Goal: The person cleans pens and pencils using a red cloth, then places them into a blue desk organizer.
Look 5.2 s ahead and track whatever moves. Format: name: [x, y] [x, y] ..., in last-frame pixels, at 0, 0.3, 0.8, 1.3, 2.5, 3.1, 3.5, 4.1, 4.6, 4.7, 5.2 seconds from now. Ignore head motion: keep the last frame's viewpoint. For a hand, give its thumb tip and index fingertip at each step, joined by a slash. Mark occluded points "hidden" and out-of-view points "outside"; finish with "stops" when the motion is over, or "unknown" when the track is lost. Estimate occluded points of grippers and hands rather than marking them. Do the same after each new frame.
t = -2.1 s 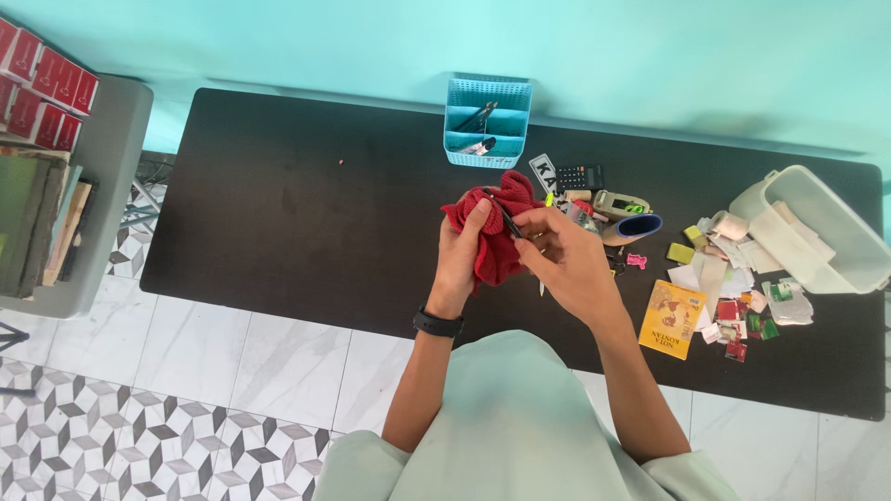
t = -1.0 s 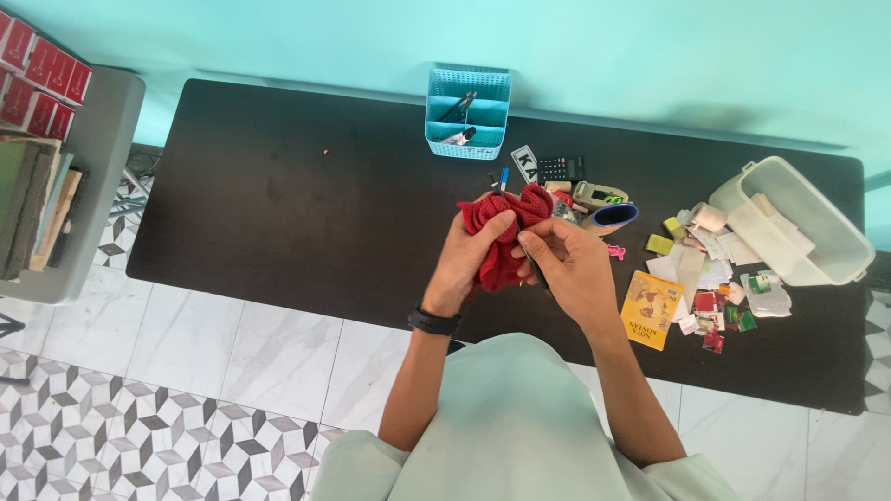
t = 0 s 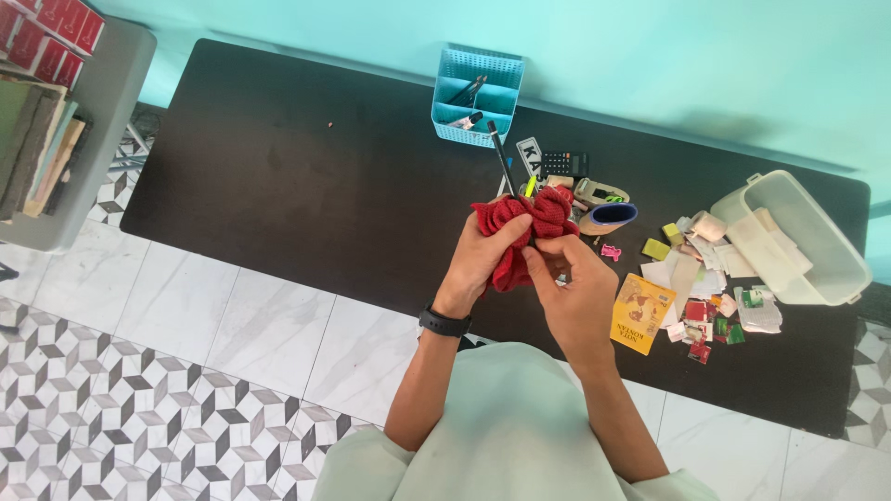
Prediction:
red cloth: [522, 234] [506, 234] [452, 199] [447, 208] [443, 193] [439, 195] [439, 204] [433, 181] [454, 204] [455, 204] [450, 190]
black pencil: [507, 175] [493, 178] [423, 147] [427, 158] [444, 207] [420, 177] [417, 160] [428, 188] [439, 156] [440, 157] [448, 210]
left hand: [524, 216]/[528, 211] [507, 214]/[516, 208] [437, 171]/[448, 162] [446, 185]/[458, 180] [425, 164]/[439, 158] [418, 168]/[431, 159] [435, 176]/[448, 173] [403, 152]/[427, 155] [448, 176]/[464, 175] [450, 178]/[465, 176] [430, 157]/[450, 155]
right hand: [527, 252]/[535, 246] [508, 254]/[516, 249] [477, 252]/[486, 243] [434, 210]/[446, 201] [459, 238]/[469, 228] [439, 206]/[446, 194] [438, 213]/[459, 206] [442, 250]/[447, 230] [456, 221]/[457, 195] [458, 219]/[458, 193] [462, 250]/[452, 235]

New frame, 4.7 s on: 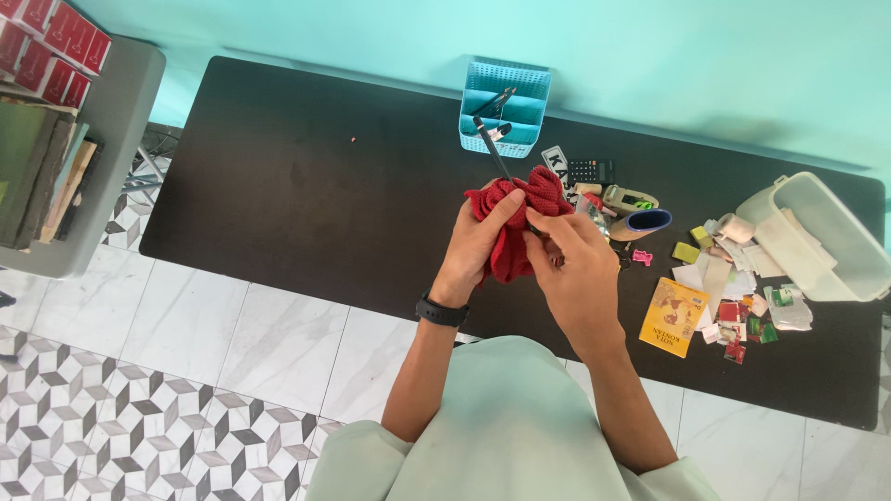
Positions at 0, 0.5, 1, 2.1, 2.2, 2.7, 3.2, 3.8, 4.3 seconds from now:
red cloth: [515, 220] [512, 206] [521, 219] [536, 230] [537, 230] [534, 228] [545, 248] [554, 277] [548, 262]
black pencil: [505, 174] [519, 227] [539, 245] [524, 203] [526, 209] [547, 249] [537, 221] [535, 251] [534, 222]
left hand: [512, 194]/[523, 191] [494, 174]/[510, 171] [503, 187]/[517, 181] [527, 202]/[535, 196] [527, 202]/[536, 196] [518, 201]/[530, 191] [540, 223]/[546, 216] [539, 255]/[544, 239] [539, 238]/[541, 228]
right hand: [527, 236]/[530, 210] [536, 268]/[523, 252] [555, 292]/[561, 267] [544, 249]/[542, 232] [551, 252]/[545, 239] [560, 288]/[562, 272] [544, 273]/[563, 255] [543, 227]/[533, 229] [533, 195]/[539, 194]

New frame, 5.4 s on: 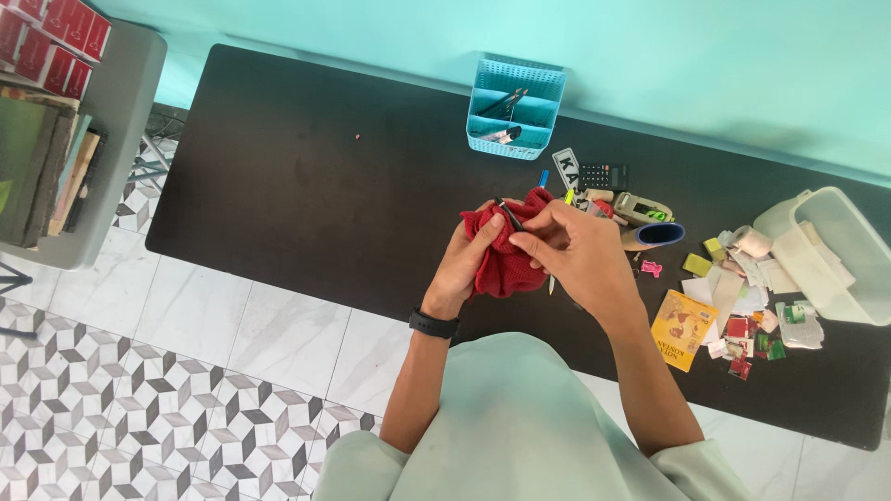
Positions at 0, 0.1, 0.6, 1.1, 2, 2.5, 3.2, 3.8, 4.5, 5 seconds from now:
red cloth: [504, 250] [502, 248] [505, 225] [516, 237] [516, 227] [523, 242] [536, 281] [525, 285] [502, 281] [480, 219]
black pencil: [518, 227] [522, 234] [524, 239] [528, 231] [532, 250] [533, 245] [528, 271] [525, 219] [514, 199] [505, 151]
left hand: [496, 213]/[519, 207] [498, 212]/[522, 204] [490, 198]/[507, 190] [519, 212]/[529, 203] [505, 199]/[517, 194] [528, 217]/[534, 212] [532, 255]/[542, 239] [524, 257]/[529, 260] [502, 251]/[514, 258] [466, 184]/[478, 177]
right hand: [516, 238]/[528, 231] [516, 250]/[526, 235] [534, 265]/[531, 235] [525, 251]/[540, 245] [540, 276]/[544, 264] [530, 266]/[550, 254] [526, 231]/[525, 242] [524, 180]/[528, 194] [529, 208]/[508, 201] [504, 149]/[507, 147]

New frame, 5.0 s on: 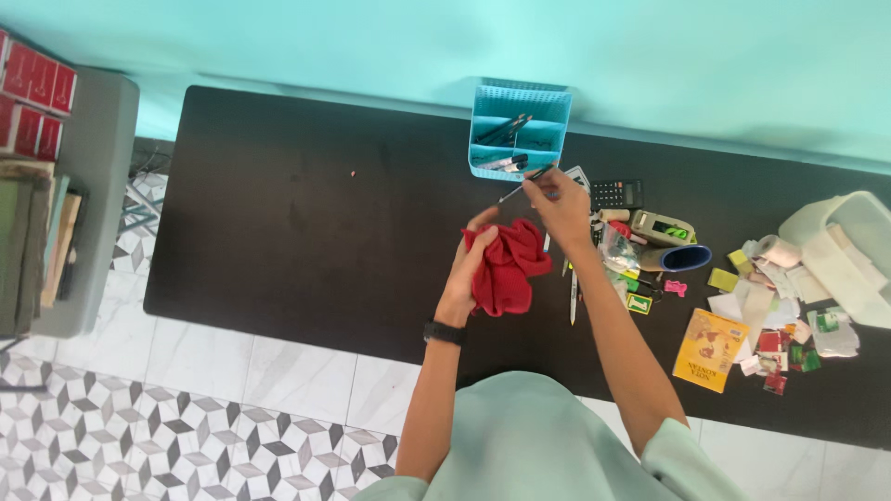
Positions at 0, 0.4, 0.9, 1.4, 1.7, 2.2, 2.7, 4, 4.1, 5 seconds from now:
red cloth: [507, 264] [500, 228] [490, 244] [499, 251] [527, 295] [589, 355] [622, 374] [627, 389] [643, 380] outside
black pencil: [525, 184] [520, 143] [505, 152] [505, 141] hidden hidden hidden hidden hidden hidden
white pen with yellow ends: [574, 296] [574, 296] [574, 296] [574, 296] [574, 296] [574, 296] [574, 296] [582, 316] [599, 332] outside
left hand: [487, 230]/[496, 212] [487, 194]/[497, 185] [477, 209]/[488, 206] [478, 219]/[490, 219] [514, 256]/[523, 259] [552, 298]/[556, 297] [569, 300]/[553, 291] [577, 325]/[574, 318] [586, 347]/[586, 337] outside/[621, 490]
right hand: [523, 179]/[525, 174] [520, 139]/[523, 133] [506, 150]/[513, 143] [530, 187]/[545, 177] [529, 274]/[524, 258] [586, 343]/[587, 314] [623, 356]/[623, 331] [611, 388]/[643, 346] [623, 397]/[649, 354] outside

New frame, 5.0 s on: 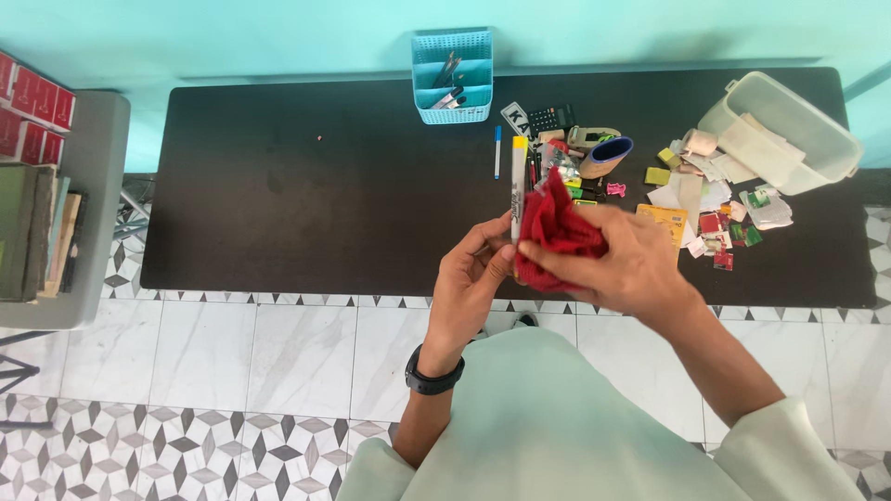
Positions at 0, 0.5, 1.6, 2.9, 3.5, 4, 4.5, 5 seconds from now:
red cloth: [558, 237] [558, 193] [537, 240] [549, 168] [556, 180] [530, 150] [540, 121] [533, 168]
white pen with yellow ends: [518, 192] [521, 228] [501, 210] [511, 154] [503, 147] [505, 167] [522, 177] [494, 149]
left hand: [509, 252]/[514, 216] [513, 257]/[525, 228] [500, 234]/[506, 208] [500, 172]/[519, 156] [498, 149]/[502, 123] [492, 166]/[491, 135] [520, 182]/[517, 147] [492, 150]/[497, 122]
right hand: [550, 272]/[527, 255] [536, 233]/[529, 184] [533, 278]/[509, 249] [544, 208]/[526, 172] [556, 229]/[533, 191] [531, 192]/[507, 154] [526, 163]/[513, 120] [529, 205]/[514, 168]

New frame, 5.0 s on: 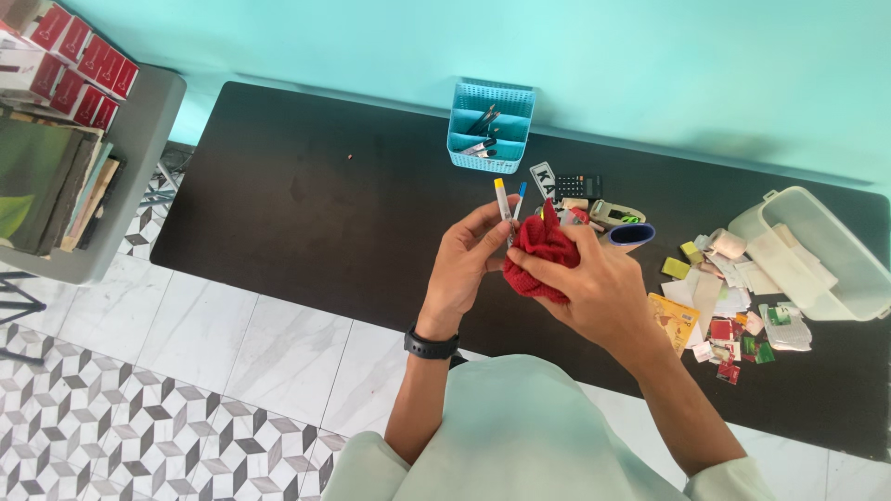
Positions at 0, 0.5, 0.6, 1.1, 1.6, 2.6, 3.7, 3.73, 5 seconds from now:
red cloth: [540, 256] [551, 274] [548, 266] [547, 234] [543, 232] [543, 263] [541, 252] stops
white pen with yellow ends: [508, 227] [512, 236] [513, 237] [514, 257] [515, 255] [507, 238] [507, 229] stops
left hand: [507, 226]/[518, 199] [505, 233]/[502, 197] [507, 237]/[502, 199] [513, 258]/[517, 219] [508, 252]/[516, 222] [501, 241]/[492, 199] [502, 229]/[503, 193] [498, 227]/[500, 191] [501, 252]/[507, 220]
right hand: [529, 289]/[521, 252] [540, 315]/[526, 278] [541, 303]/[527, 267] [533, 270]/[524, 233] [527, 268]/[517, 228] [537, 299]/[524, 265] [530, 284]/[518, 245] [531, 289]/[518, 251] [531, 287]/[513, 255]

